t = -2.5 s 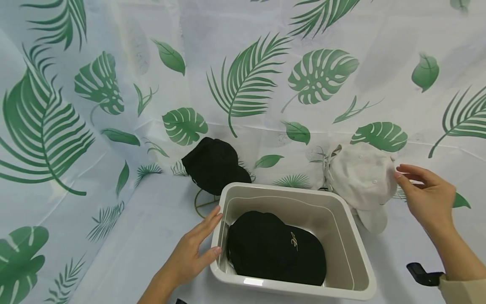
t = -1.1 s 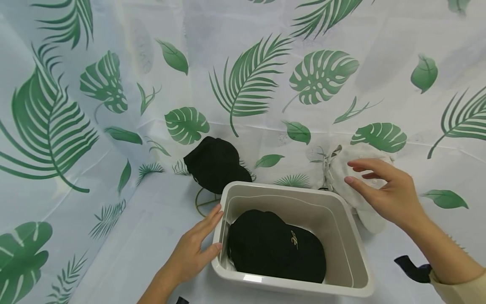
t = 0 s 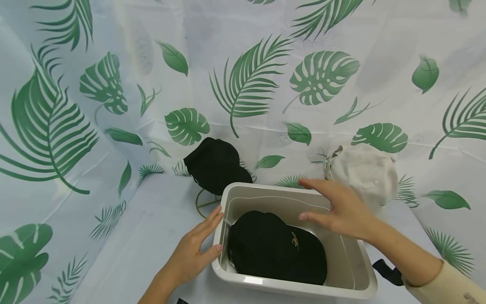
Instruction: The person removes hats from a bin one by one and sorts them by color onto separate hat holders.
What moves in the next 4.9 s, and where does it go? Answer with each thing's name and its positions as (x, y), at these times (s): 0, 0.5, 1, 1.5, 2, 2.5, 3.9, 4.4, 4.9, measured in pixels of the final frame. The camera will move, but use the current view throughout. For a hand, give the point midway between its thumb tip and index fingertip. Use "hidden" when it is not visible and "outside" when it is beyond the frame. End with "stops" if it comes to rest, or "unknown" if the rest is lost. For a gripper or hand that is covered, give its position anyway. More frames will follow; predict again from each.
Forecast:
black cap with gold logo: (276, 247) (276, 247) (276, 247) (276, 247) (275, 247) (274, 246) (280, 235) (284, 231) (288, 227)
right hand: (307, 199) (293, 215) (285, 226) (280, 235) (282, 234) (286, 232) (304, 219) (308, 214) (314, 209)

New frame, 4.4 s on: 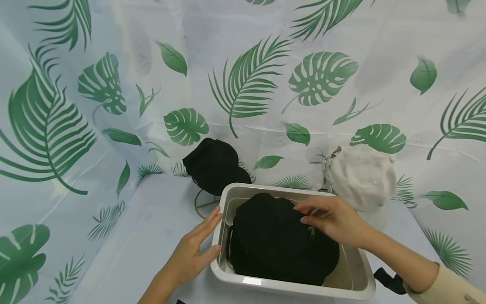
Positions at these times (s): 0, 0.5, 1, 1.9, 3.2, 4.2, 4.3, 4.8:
black cap with gold logo: (283, 232) (287, 228) (287, 219) (288, 185) (261, 144) (238, 143) (235, 143) (226, 148)
right hand: (307, 215) (313, 210) (316, 201) (326, 167) (298, 126) (269, 123) (266, 124) (254, 128)

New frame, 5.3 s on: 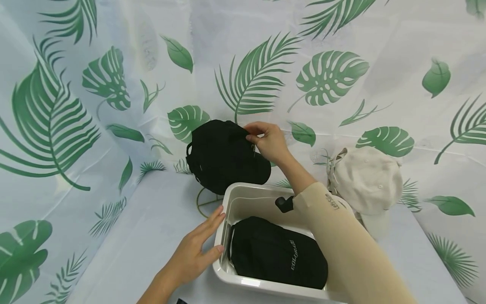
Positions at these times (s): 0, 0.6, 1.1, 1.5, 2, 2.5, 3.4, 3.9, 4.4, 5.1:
black cap with gold logo: (226, 153) (223, 160) stops
right hand: (253, 133) (248, 141) (247, 144) (247, 144) (253, 143) (272, 137) (292, 148) (308, 163) (315, 189) (305, 215)

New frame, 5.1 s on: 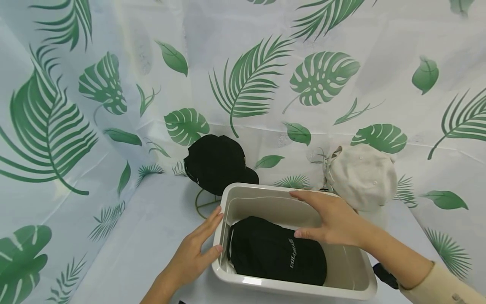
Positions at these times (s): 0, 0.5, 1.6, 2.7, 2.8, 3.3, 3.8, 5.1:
black cap with white lettering: (276, 251) (276, 251) (276, 251) (276, 250) (275, 250) (275, 249) (276, 247) (281, 239)
right hand: (301, 212) (293, 224) (284, 238) (286, 242) (286, 241) (289, 238) (294, 232) (309, 219)

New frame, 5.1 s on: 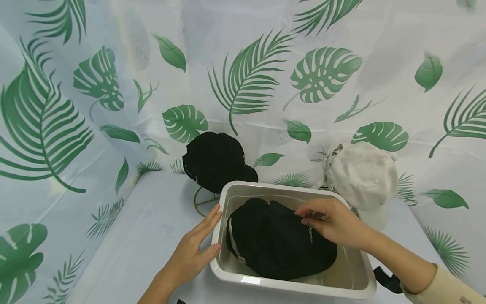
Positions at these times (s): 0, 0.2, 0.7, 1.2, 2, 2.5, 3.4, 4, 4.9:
black cap with white lettering: (280, 238) (282, 236) (284, 231) (287, 222) (288, 191) (279, 169) (253, 135) (235, 134) (217, 147)
right hand: (309, 218) (311, 215) (314, 209) (320, 199) (322, 168) (315, 144) (291, 114) (272, 117) (248, 125)

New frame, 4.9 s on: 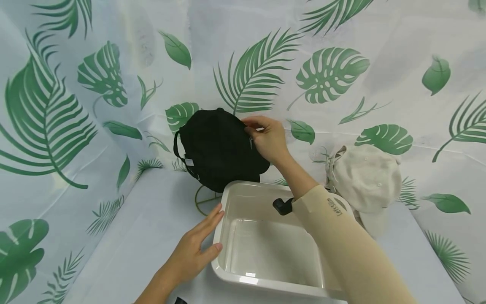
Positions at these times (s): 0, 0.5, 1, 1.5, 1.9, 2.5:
black cap with white lettering: (221, 146) (222, 151) (222, 154) stops
right hand: (252, 125) (250, 131) (252, 136) (253, 141) (255, 144) (259, 141)

